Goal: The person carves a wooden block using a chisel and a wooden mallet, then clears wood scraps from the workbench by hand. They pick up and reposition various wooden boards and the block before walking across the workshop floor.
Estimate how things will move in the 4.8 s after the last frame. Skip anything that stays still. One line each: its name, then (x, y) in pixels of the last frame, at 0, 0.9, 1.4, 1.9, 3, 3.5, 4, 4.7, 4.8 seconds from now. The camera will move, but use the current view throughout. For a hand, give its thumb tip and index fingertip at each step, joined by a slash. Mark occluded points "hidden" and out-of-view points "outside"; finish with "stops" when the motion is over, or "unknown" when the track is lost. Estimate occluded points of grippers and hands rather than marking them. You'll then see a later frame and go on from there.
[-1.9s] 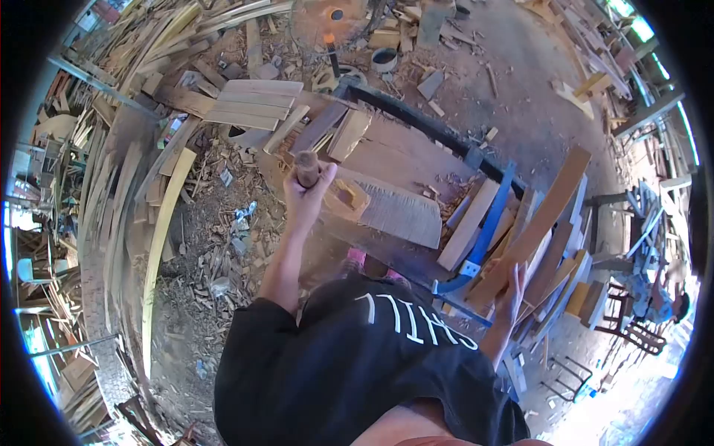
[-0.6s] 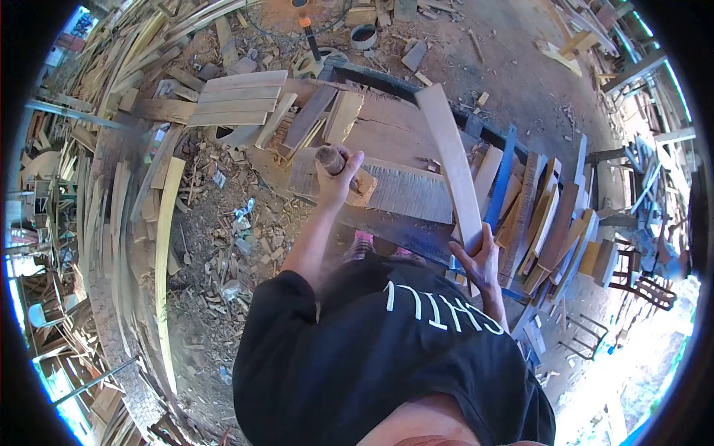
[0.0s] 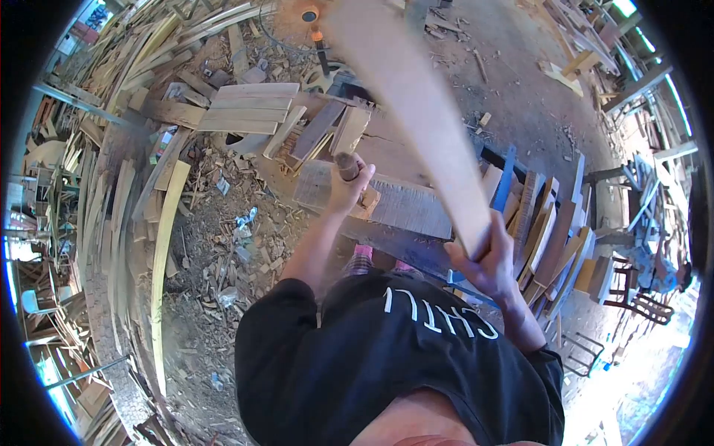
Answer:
wooden-handled chisel: (349, 168) (403, 200) (391, 188) (392, 189) (402, 197) (408, 196) (385, 183) (374, 175) (376, 175)
long pale wooden plank (mallet): (426, 123) (496, 161) (486, 160) (536, 143) (557, 201) (529, 164) (504, 150) (433, 173) (456, 142)
left hand: (372, 169)/(361, 174) (419, 202)/(409, 195) (412, 193)/(396, 188) (409, 191)/(395, 186) (420, 202)/(410, 196) (424, 200)/(416, 193) (403, 181)/(389, 177) (388, 172)/(377, 173) (389, 170)/(377, 172)
right hand: (445, 251)/(464, 217) (472, 259)/(493, 240) (469, 267)/(489, 241) (485, 260)/(513, 229) (474, 267)/(496, 243) (487, 262)/(509, 237) (478, 259)/(504, 229) (465, 249)/(476, 230) (469, 238)/(484, 217)

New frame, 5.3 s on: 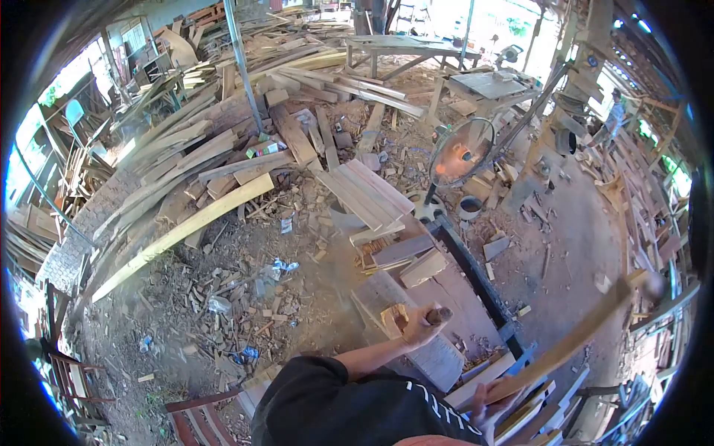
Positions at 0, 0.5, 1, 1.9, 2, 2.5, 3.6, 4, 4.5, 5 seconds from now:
wooden-handled chisel: (433, 318) (434, 321) (441, 327) (433, 335) (424, 325) (398, 299) (414, 294) (453, 372) (469, 419) (480, 417)
long pale wooden plank (mallet): (569, 343) (469, 335) (488, 333) (464, 376) (458, 378) (456, 365) (475, 409) (513, 441) (527, 425) (517, 433)
left hand: (448, 315)/(439, 319) (450, 323)/(440, 325) (452, 332)/(447, 328) (448, 338)/(443, 338) (444, 322)/(435, 328) (416, 300)/(408, 306) (431, 299)/(424, 296) (454, 379)/(460, 373) (466, 420)/(471, 425) (477, 417)/(480, 423)
right hand: (477, 388)/(507, 375) (458, 399)/(472, 389) (468, 400)/(487, 391) (438, 426)/(456, 421) (434, 427)/(451, 423) (433, 418)/(454, 409) (437, 433)/(450, 439) outside (506, 445)/(519, 444) outside

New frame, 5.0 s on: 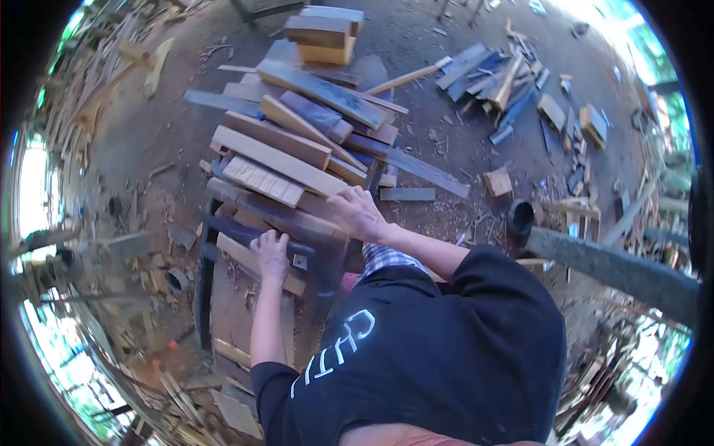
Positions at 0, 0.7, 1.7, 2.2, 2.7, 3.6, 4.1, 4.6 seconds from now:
carved hollow wooden block: (277, 373) (277, 373) (277, 373) (277, 373) (277, 373) (278, 359) (277, 348) (275, 288)
left hand: (284, 253)/(288, 242) (261, 329)/(240, 328) (267, 365)/(246, 364) (289, 390)/(272, 391) (294, 383)/(264, 386) (292, 362)/(260, 370) (294, 352)/(260, 360) (291, 298)/(252, 298)
right hand: (338, 218)/(332, 203) (338, 229)/(332, 222) outside outside outside outside outside (304, 264)/(307, 259)

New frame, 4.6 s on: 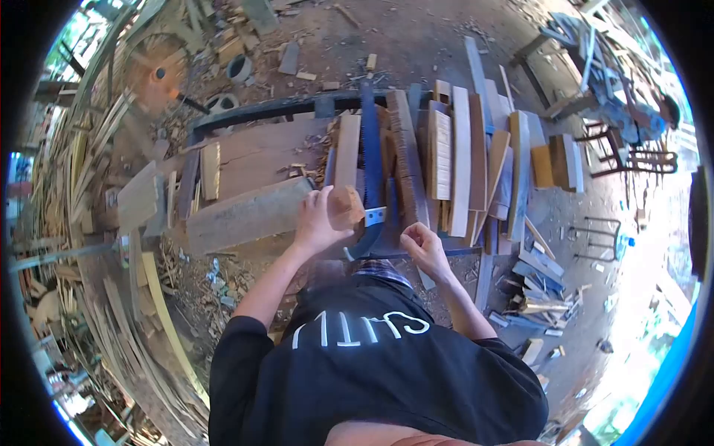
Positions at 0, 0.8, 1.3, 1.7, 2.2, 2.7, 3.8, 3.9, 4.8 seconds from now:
carved hollow wooden block: (345, 207) (415, 169) (415, 169) (415, 169) hidden hidden hidden hidden hidden
left hand: (347, 231)/(328, 187) (405, 181)/(383, 171) (412, 167)/(429, 166) unknown
right hand: (403, 237)/(405, 236) (438, 249)/(444, 246) (527, 309)/(520, 289) unknown

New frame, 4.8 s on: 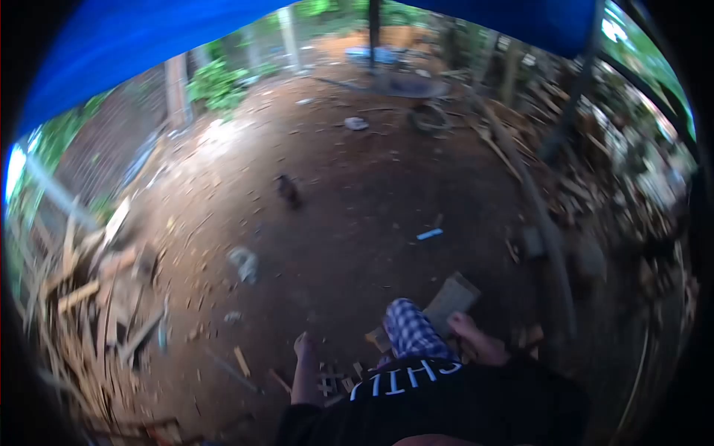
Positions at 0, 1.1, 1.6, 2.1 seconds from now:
left hand: (308, 331)/(312, 332) (301, 184)/(302, 189) (323, 121)/(321, 123) (390, 132)/(390, 137)
right hand: (447, 320)/(450, 321) (385, 207)/(388, 211) (358, 266)/(356, 265) (400, 181)/(399, 185)

